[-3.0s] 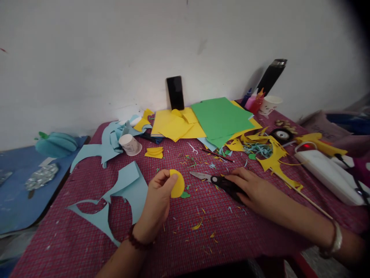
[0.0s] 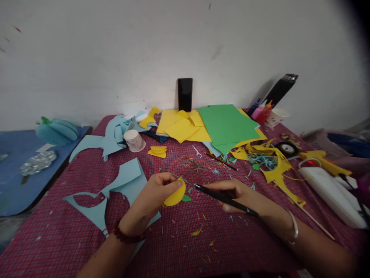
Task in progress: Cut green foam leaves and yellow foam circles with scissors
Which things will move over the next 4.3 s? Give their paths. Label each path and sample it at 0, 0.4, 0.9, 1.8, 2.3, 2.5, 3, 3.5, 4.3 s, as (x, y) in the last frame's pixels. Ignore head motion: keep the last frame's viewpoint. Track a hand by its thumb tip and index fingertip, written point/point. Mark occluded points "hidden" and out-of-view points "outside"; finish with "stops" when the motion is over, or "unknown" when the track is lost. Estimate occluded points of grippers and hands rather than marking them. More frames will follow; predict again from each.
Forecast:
black-handled scissors: (212, 192) (210, 191) (214, 194) (223, 177) (223, 177) (223, 177) (223, 177) (223, 177) (212, 175)
yellow foam circle: (176, 192) (174, 191) (171, 195) (179, 180) (188, 183) (188, 183) (188, 182) (185, 192) (173, 181)
left hand: (186, 182)/(181, 188) (184, 181)/(178, 189) (176, 183)/(174, 190) (178, 172)/(172, 184) (194, 193)/(191, 194) (195, 189)/(192, 196) (192, 186)/(191, 183) (189, 182)/(186, 186) (177, 173)/(177, 177)
right hand: (221, 213)/(202, 187) (218, 208)/(202, 187) (221, 213)/(201, 186) (186, 188)/(186, 179) (190, 178)/(192, 180) (189, 184)/(191, 186) (191, 182)/(198, 185) (183, 183)/(191, 189) (220, 183)/(211, 170)

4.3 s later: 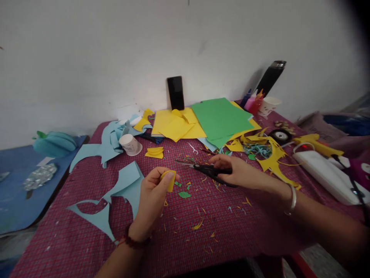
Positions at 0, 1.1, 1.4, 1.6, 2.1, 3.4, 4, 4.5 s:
black-handled scissors: (207, 170) (209, 184) (209, 183) (209, 182) (210, 183) (207, 165) (213, 165) (223, 161)
yellow foam circle: (169, 181) (159, 180) (158, 180) (157, 181) (159, 179) (170, 182) (171, 158) (187, 181)
left hand: (172, 172)/(173, 176) (168, 177)/(169, 177) (167, 179)/(167, 179) (167, 177)/(168, 178) (168, 177)/(168, 176) (175, 170)/(173, 176) (175, 159)/(174, 156) (191, 186)/(193, 167)
right hand: (216, 177)/(207, 165) (214, 196)/(198, 179) (215, 194)/(198, 177) (216, 193)/(199, 177) (217, 194)/(199, 177) (214, 177)/(204, 161) (218, 170)/(209, 162) (192, 172)/(191, 177)

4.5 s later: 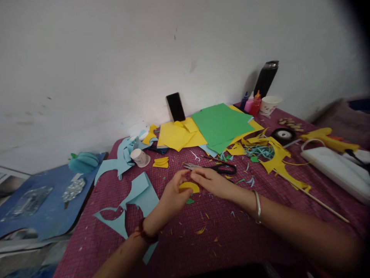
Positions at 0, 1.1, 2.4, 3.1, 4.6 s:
yellow foam circle: (188, 187) (183, 179) (182, 154) stops
yellow foam circle: hidden hidden (167, 174) (190, 183) (185, 191)
left hand: (192, 192)/(192, 173) (180, 174)/(180, 172) (166, 174)/(164, 168) (160, 163)/(164, 159) (184, 192)/(189, 199)
right hand: (190, 178)/(191, 183) (188, 177)/(181, 179) (175, 170)/(174, 167) (189, 181)/(193, 182) (186, 188)/(190, 189)

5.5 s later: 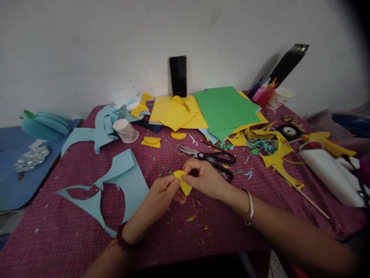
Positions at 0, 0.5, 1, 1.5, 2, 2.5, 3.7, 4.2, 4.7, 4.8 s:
black-handled scissors: (208, 158) (208, 158) (208, 158) (208, 158) (208, 158) (208, 158) (207, 161) (189, 175) (193, 179) (193, 179)
yellow foam circle: (183, 181) (177, 177) (172, 168) (171, 173) (174, 179) (177, 180) (151, 168) (147, 166) stops
left hand: (183, 179)/(187, 191) (173, 176)/(175, 186) (169, 169)/(173, 182) (175, 175)/(176, 176) (179, 182)/(176, 185) (176, 175)/(173, 191) (159, 168)/(156, 164) (154, 165)/(152, 164) stops
right hand: (185, 176)/(188, 179) (178, 174)/(184, 178) (177, 172)/(179, 185) (179, 183)/(184, 188) (181, 183)/(189, 187) (183, 181)/(191, 185) (217, 169)/(207, 156) (197, 194)/(179, 172) (194, 197)/(179, 173) (195, 198)/(179, 173)

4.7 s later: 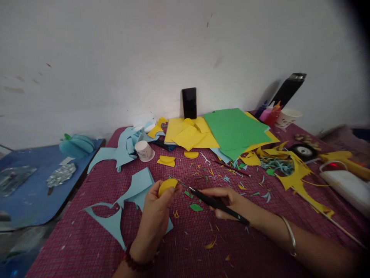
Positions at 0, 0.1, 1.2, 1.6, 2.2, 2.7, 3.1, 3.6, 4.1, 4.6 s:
black-handled scissors: (209, 200) (209, 200) (211, 199) (213, 197) (213, 197) (212, 198) (213, 201) (214, 201) (212, 200) (217, 199)
left hand: (175, 185)/(171, 184) (175, 185)/(172, 184) (177, 187)/(172, 185) (179, 189)/(173, 186) (180, 190)/(175, 186) (180, 190)/(176, 189) (180, 191)/(175, 193) stops
right hand: (214, 221)/(197, 194) (214, 221)/(197, 194) (217, 218)/(199, 195) (219, 213)/(203, 195) (224, 215)/(204, 195) (221, 220)/(204, 192) (224, 211)/(206, 194) (225, 211)/(206, 193) (223, 213)/(205, 194) (228, 215)/(209, 191)

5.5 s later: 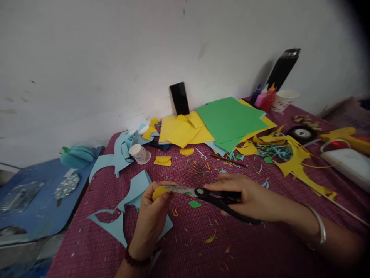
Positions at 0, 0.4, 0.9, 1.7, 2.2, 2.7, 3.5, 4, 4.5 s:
black-handled scissors: (209, 196) (208, 197) (209, 178) (202, 184) stops
yellow foam circle: (161, 192) (161, 191) (163, 188) (184, 200) (187, 193) (185, 193) (184, 193) (194, 206) (194, 206)
left hand: (170, 191)/(164, 196) (169, 191)/(164, 194) (169, 191)/(166, 187) (188, 208)/(189, 208) (181, 192)/(182, 194) (181, 189)/(181, 193) (184, 191)/(182, 192) (197, 199)/(189, 187) (194, 196)/(195, 200)
right hand: (220, 206)/(202, 190) (220, 206)/(202, 190) (221, 184)/(206, 172) (197, 204)/(197, 207) (191, 200)/(194, 201) (188, 201)/(192, 202) (186, 202)/(189, 201) (189, 196)/(195, 197) (193, 195)/(196, 195)

